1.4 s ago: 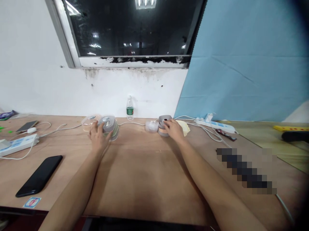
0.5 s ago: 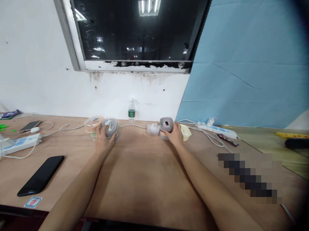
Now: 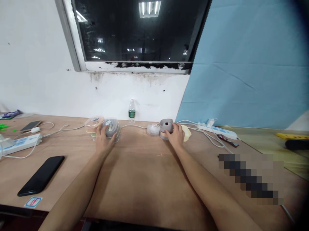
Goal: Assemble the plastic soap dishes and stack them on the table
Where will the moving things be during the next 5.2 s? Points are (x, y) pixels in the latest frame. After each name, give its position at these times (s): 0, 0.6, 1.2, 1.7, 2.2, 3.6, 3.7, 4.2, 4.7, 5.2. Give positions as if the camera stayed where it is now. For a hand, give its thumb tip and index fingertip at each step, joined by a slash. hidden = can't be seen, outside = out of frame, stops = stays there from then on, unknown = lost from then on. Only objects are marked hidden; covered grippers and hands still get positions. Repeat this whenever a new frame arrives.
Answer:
gray soap dish shell: (113, 127) (115, 126) (137, 143) (135, 144) (134, 149) (135, 147) (135, 147) (133, 140) (130, 135) (166, 114)
clear plastic lid: (113, 124) (115, 123) (137, 141) (136, 141) (136, 141) (152, 128) (152, 128) (154, 126) stops
cream soap dish tray: hidden hidden (138, 152) (135, 156) (133, 158) (133, 158) (133, 157) (132, 155) (132, 155) (134, 150)
right hand: (167, 129)/(171, 123) (159, 134)/(160, 128) (148, 143)/(143, 138) (145, 146)/(142, 140) (144, 148)/(144, 135) (155, 130)/(155, 126) (155, 131)/(155, 126) (153, 135)/(152, 130) (133, 152)/(128, 150) (169, 124)/(165, 120)

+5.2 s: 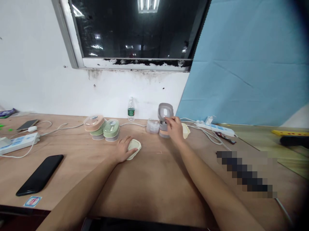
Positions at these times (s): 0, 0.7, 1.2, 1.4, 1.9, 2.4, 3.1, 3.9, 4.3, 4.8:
gray soap dish shell: (166, 112) (166, 121) stops
cream soap dish tray: (134, 148) (135, 148) (132, 138) (129, 134) (135, 130) (189, 104) (182, 126) stops
green soap dish shell: (111, 128) (111, 128) (111, 128) (111, 128) (111, 128) (113, 128) (113, 130) (136, 148) (135, 150) (138, 149)
clear plastic lid: (111, 124) (111, 124) (111, 124) (111, 124) (111, 124) (113, 124) (114, 126) (139, 142) (136, 142) (154, 124)
left hand: (136, 149)/(133, 138) (137, 158)/(136, 141) (134, 145)/(131, 132) (130, 143)/(129, 130) (137, 149)/(135, 134) (116, 133)/(112, 126) (117, 135)/(113, 128) (136, 151)/(137, 141) (125, 134)/(122, 128) (137, 147)/(136, 140)
right hand: (168, 122)/(164, 117) (169, 123)/(166, 121) (141, 145)/(137, 137) (133, 157)/(131, 145) (143, 144)/(140, 142) (186, 118)/(183, 116) (187, 128)/(184, 124) (142, 148)/(141, 137) (144, 142)/(140, 139) (155, 127)/(156, 124)

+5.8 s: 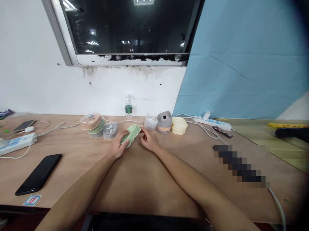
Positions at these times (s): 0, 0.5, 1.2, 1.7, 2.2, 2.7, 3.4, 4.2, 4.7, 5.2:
green soap dish shell: (131, 135) (124, 128) (130, 134) (129, 132) (129, 131) (166, 108) (163, 115) stops
cream soap dish tray: (132, 141) (135, 134) (183, 120) (179, 120) stops
gray soap dish shell: (110, 131) (110, 131) (110, 131) (110, 131) (110, 131) (110, 130) (124, 136) (124, 137) (121, 137) (126, 137)
clear plastic lid: (110, 127) (110, 127) (110, 127) (110, 127) (110, 127) (111, 127) (124, 132) (130, 133) (133, 129) (148, 118)
left hand: (128, 140)/(130, 133) (119, 134)/(124, 132) (130, 142)/(130, 137) (128, 140)/(129, 133) (123, 139)/(127, 129) (118, 135)/(113, 129) (130, 142)/(129, 135) (131, 141)/(130, 131) (131, 143)/(132, 130) (134, 145)/(131, 138)
right hand: (141, 137)/(140, 128) (147, 134)/(146, 135) (191, 118)/(197, 119) (188, 119)/(188, 120) (131, 149)/(126, 148) (169, 116)/(165, 113) (164, 121)/(161, 115) (131, 144)/(134, 141) (135, 142)/(131, 139) (152, 122)/(149, 120)

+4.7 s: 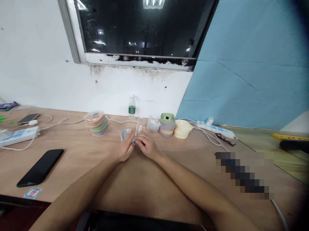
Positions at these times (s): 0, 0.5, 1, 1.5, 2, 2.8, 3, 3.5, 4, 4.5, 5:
gray soap dish shell: (127, 136) (129, 137) (130, 136) (132, 129) (124, 125) (134, 132) (134, 132) (134, 134) (134, 132) (136, 130) (167, 107)
clear plastic lid: (138, 129) (151, 120) (154, 121) stops
cream soap dish tray: hidden hidden hidden (132, 130) (141, 123) (181, 125) (181, 125) stops
left hand: (134, 143)/(135, 130) (135, 146)/(133, 139) (133, 142)/(130, 139) (133, 141)/(134, 134) (125, 133)/(126, 128) (135, 143)/(136, 137) (135, 144)/(136, 137) (135, 144)/(136, 138) (134, 142)/(135, 134) (134, 147)/(135, 132) (103, 125)/(88, 116)
right hand: (138, 143)/(134, 140) (156, 124)/(152, 121) (152, 130)/(151, 124) (137, 139)/(137, 140) (147, 132)/(146, 135) (184, 125)/(183, 125) (183, 126)/(183, 126) (184, 124)/(188, 124) (187, 118)/(191, 115) (135, 146)/(135, 149) (172, 115)/(169, 112)

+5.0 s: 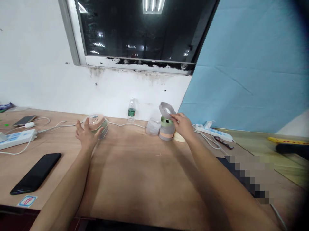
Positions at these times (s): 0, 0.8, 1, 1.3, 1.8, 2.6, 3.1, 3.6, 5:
gray soap dish shell: (168, 110) (169, 118) stops
pink soap dish shell: (95, 122) (117, 123) (141, 145) (141, 148) (137, 147) (137, 146) (136, 146) (136, 142) (128, 136)
clear plastic lid: (95, 119) (116, 120) (141, 142) (142, 144) (153, 135) (153, 124) (155, 122) stops
cream soap dish tray: hidden hidden hidden hidden hidden (139, 152) (137, 153) (136, 147) (135, 149)
left hand: (103, 128)/(88, 118) (116, 132)/(109, 124) (136, 152)/(137, 140) (135, 155)/(136, 140) (132, 152)/(133, 142) (132, 151)/(132, 143) (134, 156)/(133, 141) (132, 150)/(130, 135) (119, 133)/(120, 132)
right hand: (172, 119)/(169, 116) (158, 136)/(154, 135) (149, 148)/(147, 140) (147, 154)/(146, 140) (161, 133)/(158, 138) (164, 120)/(156, 125) (144, 147)/(145, 140) (144, 144)/(144, 141) (140, 160)/(137, 147)

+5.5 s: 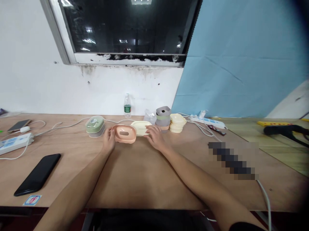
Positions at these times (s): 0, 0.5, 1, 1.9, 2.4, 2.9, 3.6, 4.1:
pink soap dish shell: (124, 134) (129, 139) (130, 141) (134, 138) (151, 136) (159, 136) (164, 136) (164, 136)
cream soap dish tray: (141, 128) (199, 108) (179, 117) stops
green soap dish shell: (95, 125) (95, 125) (95, 125) (95, 125) (96, 125) (100, 125) (135, 144) (135, 148)
clear plastic lid: (95, 121) (95, 121) (95, 121) (95, 121) (96, 121) (98, 121) (135, 139) (134, 134)
left hand: (114, 129)/(116, 128) (119, 131)/(121, 131) (121, 133)/(123, 133) (133, 141)/(131, 133) (102, 128)/(89, 121) (102, 128)/(94, 122) (129, 147)/(130, 137) (122, 134)/(125, 134)
right hand: (145, 136)/(146, 135) (210, 111)/(202, 112) (186, 115)/(187, 116) (137, 149)/(134, 141) (151, 138)/(151, 137) (160, 132)/(161, 134) (143, 148)/(140, 138) (147, 141)/(144, 132)

